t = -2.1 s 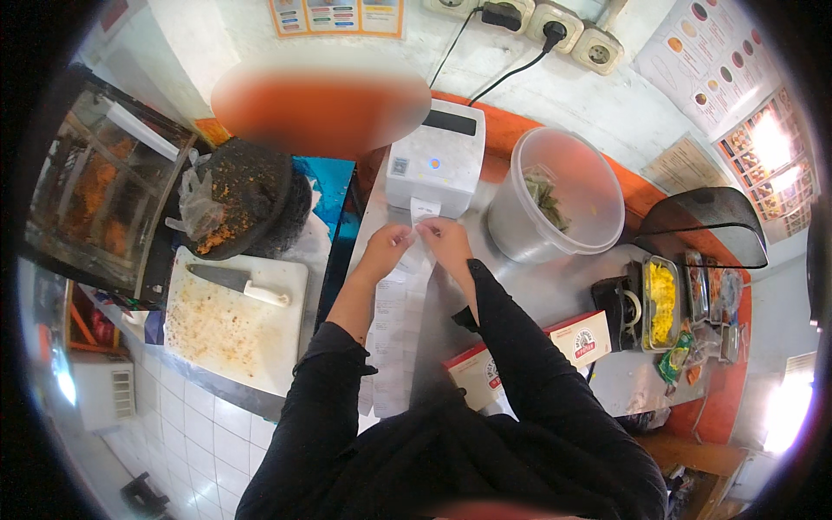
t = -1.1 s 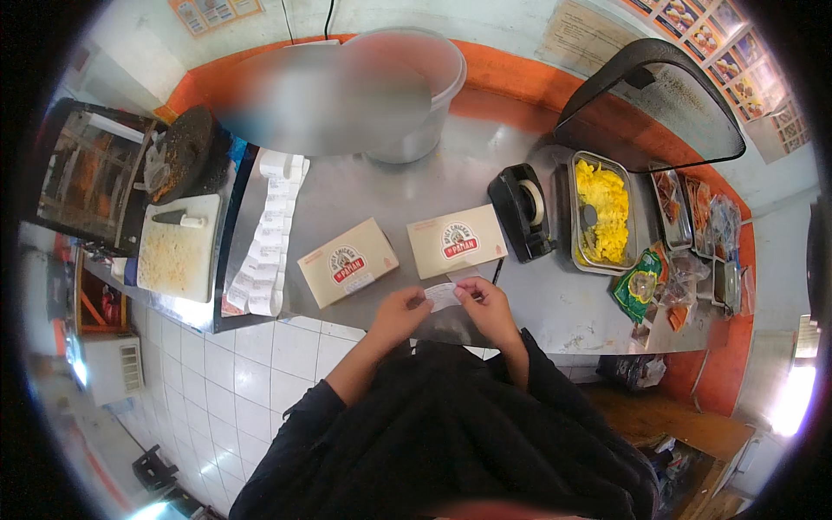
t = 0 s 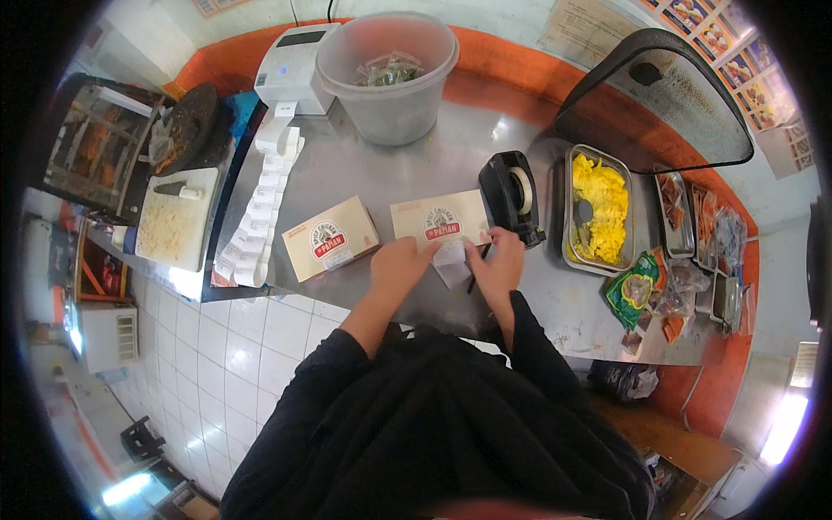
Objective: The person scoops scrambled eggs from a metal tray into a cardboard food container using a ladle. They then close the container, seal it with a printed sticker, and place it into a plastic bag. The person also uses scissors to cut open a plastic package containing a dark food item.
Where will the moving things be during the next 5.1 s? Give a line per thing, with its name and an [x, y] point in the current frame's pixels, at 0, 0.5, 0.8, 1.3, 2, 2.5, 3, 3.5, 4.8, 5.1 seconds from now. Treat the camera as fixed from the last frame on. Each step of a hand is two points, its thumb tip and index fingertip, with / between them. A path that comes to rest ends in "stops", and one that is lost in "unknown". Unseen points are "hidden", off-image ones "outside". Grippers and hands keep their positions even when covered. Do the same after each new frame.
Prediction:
cream and red cardboard food box: [330, 239] [330, 239] [330, 239] [340, 234] [448, 228] [450, 224] [450, 224] [450, 224] [511, 497] outside
short white paper order slip: [452, 270] [452, 270] [452, 270] [453, 272] [449, 232] [447, 235] [446, 235] [451, 249] [508, 501] outside
left hand: [435, 245]/[413, 258] [441, 257]/[438, 211] [418, 264]/[413, 207] [335, 266]/[330, 214] [419, 230]/[406, 191] [438, 247]/[437, 213] [438, 250]/[432, 208] [441, 257]/[433, 209] [514, 488]/[522, 472] outside
right hand: [473, 245]/[491, 233] [458, 256]/[448, 228] [467, 268]/[474, 245] [465, 274]/[463, 267] [459, 253]/[457, 237] [525, 200]/[539, 188] [539, 247]/[540, 253] [441, 240]/[456, 222] [511, 515]/[504, 504] outside

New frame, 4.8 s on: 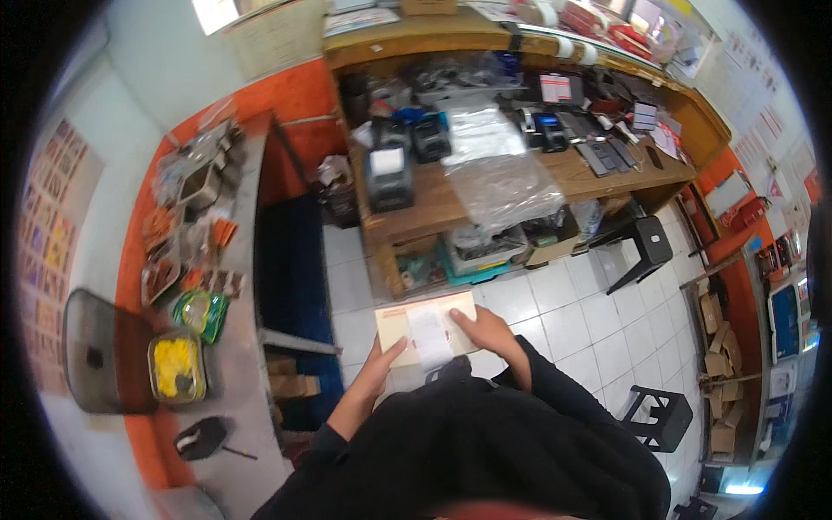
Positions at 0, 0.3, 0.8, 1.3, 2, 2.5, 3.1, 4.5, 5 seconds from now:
cream and red cardboard food box: [426, 330] [501, 197] [486, 175] [487, 166] stops
short white paper order slip: [429, 335] [504, 201] [491, 164] stops
clear plastic carrier bag: hidden hidden [488, 128] [487, 142] [485, 138] [547, 78] [561, 106] [558, 203] [560, 185]
left hand: [402, 344]/[397, 330] [487, 195]/[474, 196] [464, 174]/[436, 170] [505, 125]/[496, 113] [503, 147]/[492, 134] [527, 117]/[507, 124] [545, 121]/[545, 120] [557, 204]/[554, 202] [530, 246]/[529, 235]
right hand: [450, 316]/[457, 316] [526, 184]/[522, 194] [500, 127]/[503, 132] [495, 139]/[494, 138] [492, 124]/[491, 127] [550, 63]/[553, 69] [578, 79]/[573, 82] [573, 179]/[564, 150] [581, 147]/[576, 140]

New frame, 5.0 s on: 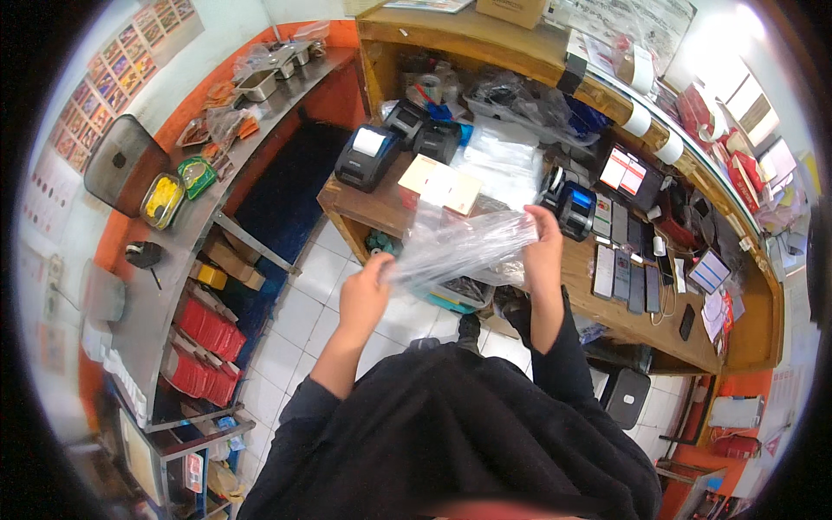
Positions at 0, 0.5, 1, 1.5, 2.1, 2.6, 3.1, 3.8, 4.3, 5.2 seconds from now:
short white paper order slip: [435, 190] [435, 190] [435, 190] [435, 190] [435, 190] [435, 190] [435, 190] [435, 190] [435, 190] [473, 197]
clear plastic carrier bag: [462, 247] [481, 274] [574, 275] [546, 246] [530, 249] [529, 258] [529, 254] [531, 269] [528, 254] [529, 276]
small clear plastic packet: hidden hidden hidden hidden hidden hidden hidden [516, 142] [556, 163] hidden
left hand: [378, 283]/[385, 272] [416, 259]/[414, 258] [507, 232]/[511, 236] [505, 239]/[513, 224] [497, 254]/[498, 235] [497, 263]/[498, 244] [502, 259]/[497, 243] [498, 277]/[497, 254] [500, 261]/[495, 236] [508, 255]/[506, 240]
right hand: [521, 221]/[521, 210] [533, 278]/[533, 256] [629, 294]/[622, 269] [583, 251]/[577, 243] [531, 267]/[530, 256] [512, 148]/[511, 147] [523, 136]/[520, 133] [520, 145]/[519, 145] [575, 183]/[576, 158] [428, 205]/[433, 154]

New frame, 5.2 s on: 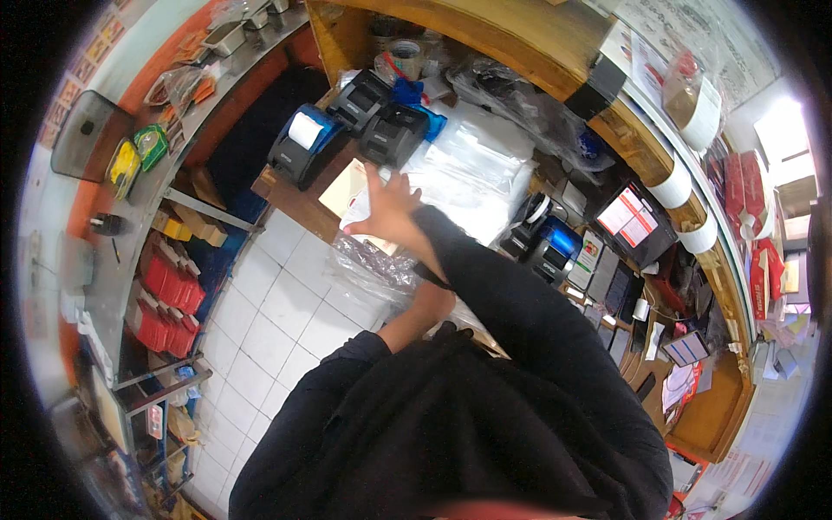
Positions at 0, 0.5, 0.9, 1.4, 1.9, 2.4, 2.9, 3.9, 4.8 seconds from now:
cream and red cardboard food box: [365, 205] [419, 236] [480, 282] [485, 289] [480, 293] [481, 293] [471, 290] hidden hidden
cream and red cardboard food box: hidden [363, 208] [363, 208] [363, 208] [363, 208] [363, 208] [363, 208] [377, 210] [503, 296]
short white paper order slip: [403, 236] [428, 253] [487, 289] [484, 292] [482, 295] [486, 294] hidden hidden hidden
clear plastic carrier bag: [471, 318] [465, 308] [476, 290] [482, 290] [483, 291] [496, 295] [507, 288] [469, 325] [496, 290]
left hand: [453, 288]/[456, 269] [450, 289]/[451, 269] [443, 298]/[449, 268] [453, 269]/[454, 248] [450, 257]/[452, 252] [467, 262]/[464, 260] [533, 247]/[538, 235] [459, 333]/[464, 324] [482, 257]/[491, 236]
right hand: [351, 234]/[372, 164] [427, 268]/[427, 191] [482, 312]/[477, 262] [481, 321]/[470, 274] [480, 325]/[465, 282] [509, 327]/[510, 293] [461, 284]/[453, 264] [369, 241]/[372, 180] [496, 332]/[514, 287]

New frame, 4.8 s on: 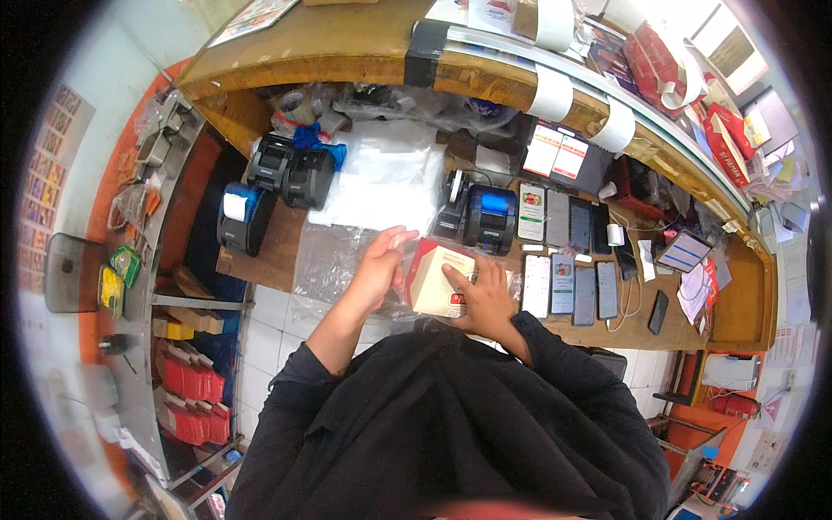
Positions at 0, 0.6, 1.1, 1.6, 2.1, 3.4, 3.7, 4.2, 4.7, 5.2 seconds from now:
cream and red cardboard food box: [449, 279] [448, 279] [445, 291] [451, 292] [454, 293] [446, 285] [432, 282] [430, 280] [428, 278] [439, 277]
clear plastic carrier bag: [429, 276] [431, 275] [448, 282] [451, 288] [462, 287] [440, 289] [433, 281] [431, 276] [430, 275] [443, 278]
left hand: [401, 251]/[406, 229] [404, 268]/[418, 243] [434, 262]/[445, 237] [452, 294]/[466, 259] [426, 265]/[432, 231] [455, 306]/[465, 282] [434, 297]/[440, 274] [438, 277]/[431, 284] [429, 263]/[433, 254] [451, 277]/[444, 255]
right hand: [453, 315]/[445, 267] [455, 313]/[441, 260] [446, 317]/[422, 266] [500, 305]/[486, 282] [529, 290]/[525, 284] [427, 293]/[410, 286] [512, 180]/[512, 175] [482, 155]/[482, 157] [464, 229]/[466, 225] [490, 260]/[491, 255]

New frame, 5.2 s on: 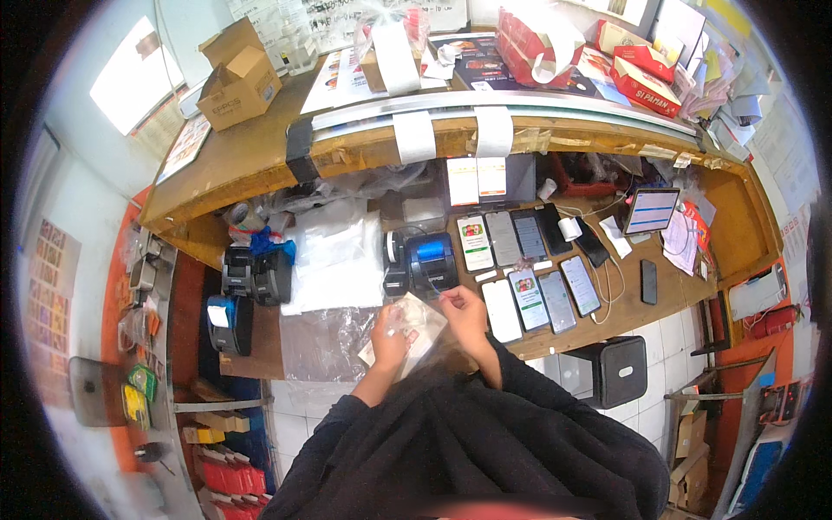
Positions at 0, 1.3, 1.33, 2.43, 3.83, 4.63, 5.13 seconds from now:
cream and red cardboard food box: [406, 333] [417, 343] [416, 343] [416, 343] [348, 342] [289, 353] [289, 353]
clear plastic carrier bag: [406, 333] [416, 344] [415, 344] [412, 345] [347, 343] [286, 357] [286, 357]
long white paper receipt: [415, 136] [415, 136] [415, 136] [415, 136] [415, 136] [421, 139] [361, 273]
left hand: [414, 330]/[400, 312] [400, 320]/[400, 321] [399, 321]/[400, 320] [395, 323]/[403, 323] [320, 337]/[318, 324] [273, 325]/[258, 315] [347, 227]/[374, 199]
right hand: [438, 305]/[438, 300] [402, 343]/[403, 338] [402, 341]/[404, 336] [406, 333]/[412, 316] [462, 294]/[462, 292] [437, 151]/[446, 153] [395, 278]/[389, 270]

